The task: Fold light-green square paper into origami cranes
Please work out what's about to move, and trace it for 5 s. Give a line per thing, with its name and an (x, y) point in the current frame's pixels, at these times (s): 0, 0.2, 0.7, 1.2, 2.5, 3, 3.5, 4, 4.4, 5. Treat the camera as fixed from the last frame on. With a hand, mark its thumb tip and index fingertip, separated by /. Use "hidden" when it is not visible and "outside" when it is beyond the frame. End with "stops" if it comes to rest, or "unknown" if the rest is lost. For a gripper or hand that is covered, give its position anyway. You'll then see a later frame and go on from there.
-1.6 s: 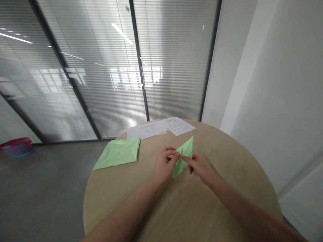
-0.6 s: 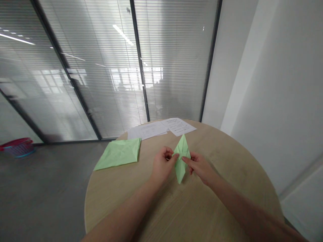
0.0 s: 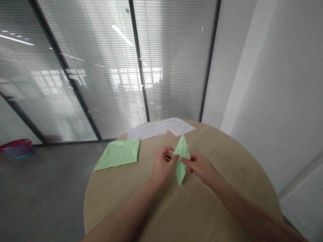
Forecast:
light-green folded origami paper: (181, 158) (181, 157) (185, 154) (186, 153) (178, 157) (180, 157) (182, 157) (178, 157) (178, 158) (180, 160)
left hand: (179, 155)/(174, 152) (179, 155)/(175, 153) (176, 155)/(177, 154) (183, 160)/(188, 156) (179, 155)/(181, 162) unknown
right hand: (180, 159)/(180, 162) (180, 159)/(180, 162) (184, 155)/(184, 158) (183, 157)/(185, 160) (184, 157)/(183, 152) (180, 159)/(179, 159) (182, 158)/(183, 155) (184, 153)/(182, 157) (182, 157)/(181, 158) (181, 159)/(186, 155)

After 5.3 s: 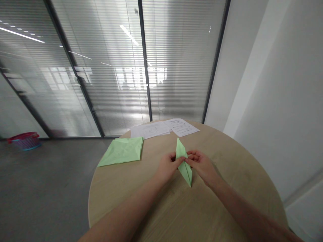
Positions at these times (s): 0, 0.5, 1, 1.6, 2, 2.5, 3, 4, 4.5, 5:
light-green folded origami paper: (184, 161) (182, 162) (183, 161) (185, 159) (182, 162) (184, 163) (189, 158) (182, 169) (176, 161) (174, 157)
left hand: (185, 158)/(185, 160) (183, 159)/(181, 151) (183, 156)/(176, 150) (186, 156)/(180, 152) (185, 157)/(179, 156) (187, 158)/(179, 160) (188, 161)/(185, 168) (188, 159)/(187, 163) (180, 151)/(180, 153) (176, 148)/(177, 150)
right hand: (184, 159)/(186, 155) (182, 161)/(184, 162) (184, 159)/(185, 163) (185, 157)/(187, 161) (182, 161)/(185, 166) (182, 162)/(184, 167) (188, 155)/(189, 160) (179, 168)/(183, 173) (180, 168)/(187, 176) (184, 159)/(184, 160)

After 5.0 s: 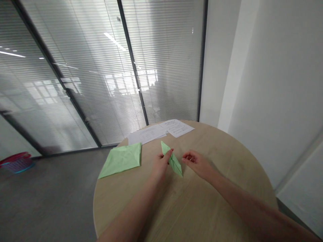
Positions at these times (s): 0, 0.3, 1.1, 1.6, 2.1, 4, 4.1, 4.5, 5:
light-green folded origami paper: (172, 159) (175, 162) (181, 159) (180, 159) (182, 156) (181, 160) stops
left hand: (173, 150)/(174, 151) (176, 152)/(177, 153) (182, 158)/(179, 156) (181, 157)/(176, 157) (181, 155)/(179, 156) unknown
right hand: (182, 159)/(182, 159) (180, 166)/(178, 166) (182, 161)/(183, 160) (182, 159)/(181, 154) (183, 156)/(182, 155) (181, 162)/(184, 162) (181, 162)/(183, 162) (183, 158)/(185, 161) (182, 158)/(185, 160)

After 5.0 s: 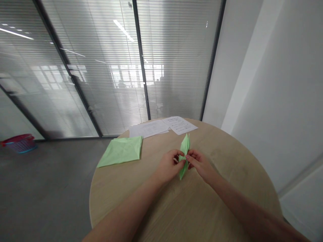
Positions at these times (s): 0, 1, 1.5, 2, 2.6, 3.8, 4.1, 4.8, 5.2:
light-green folded origami paper: (184, 157) (183, 156) (183, 155) (183, 158) (185, 159) (184, 168) (184, 170) (185, 172) (187, 172)
left hand: (184, 161)/(184, 158) (181, 155)/(181, 158) (182, 154)/(182, 152) unknown
right hand: (184, 156)/(186, 159) (184, 156)/(186, 158) (184, 156)/(184, 152) (183, 156)/(184, 160) (183, 157)/(181, 157) (179, 164)/(185, 169) (179, 166)/(187, 170) (182, 167)/(181, 172) (183, 167)/(183, 172)

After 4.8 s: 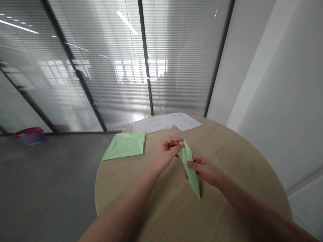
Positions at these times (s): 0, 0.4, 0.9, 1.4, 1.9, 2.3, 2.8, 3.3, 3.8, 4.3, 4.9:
light-green folded origami paper: (190, 167) (192, 168) (194, 168) (195, 169) (197, 169) (195, 171) (194, 164) (192, 165) (193, 165) (193, 165) (191, 169)
left hand: (184, 146)/(184, 142) (181, 147)/(182, 146) (182, 147)/(182, 146) (181, 151)/(182, 148) (178, 153)/(181, 156) (179, 153)/(183, 155) (184, 145)/(181, 148) (186, 150)/(185, 150) (188, 149)/(184, 149) (189, 150)/(189, 156) (187, 148)/(186, 157)
right hand: (187, 163)/(185, 168) (187, 163)/(187, 168) (188, 163)/(187, 165) (188, 165)/(188, 167) (190, 167)/(188, 167) (186, 162)/(187, 167) (187, 156)/(189, 160) (186, 157)/(188, 161) (186, 154)/(184, 160) (185, 154)/(184, 159) (182, 158)/(184, 163)

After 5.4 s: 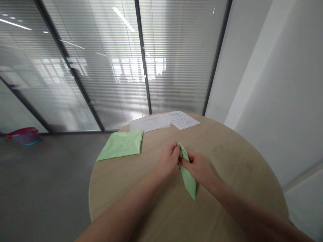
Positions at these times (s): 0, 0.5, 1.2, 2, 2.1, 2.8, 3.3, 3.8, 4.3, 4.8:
light-green folded origami paper: (187, 170) (187, 173) (187, 171) (187, 169) (187, 169) (189, 161) (184, 153) (184, 152) (183, 151) (182, 153)
left hand: (181, 146)/(180, 154) (166, 135)/(169, 139) (188, 156)/(184, 160) (168, 134)/(169, 136) (170, 135)/(172, 137) (176, 139)/(174, 143) (185, 151)/(183, 158) (183, 151)/(183, 150) (182, 151)/(183, 147) (182, 148)/(181, 153)
right hand: (178, 159)/(181, 165) (177, 162)/(179, 166) (178, 160)/(179, 167) (178, 158)/(179, 165) (179, 157)/(179, 163) (184, 150)/(183, 151) (186, 147)/(185, 151) (187, 148)/(188, 148) (186, 150)/(183, 146) (185, 152)/(182, 149)

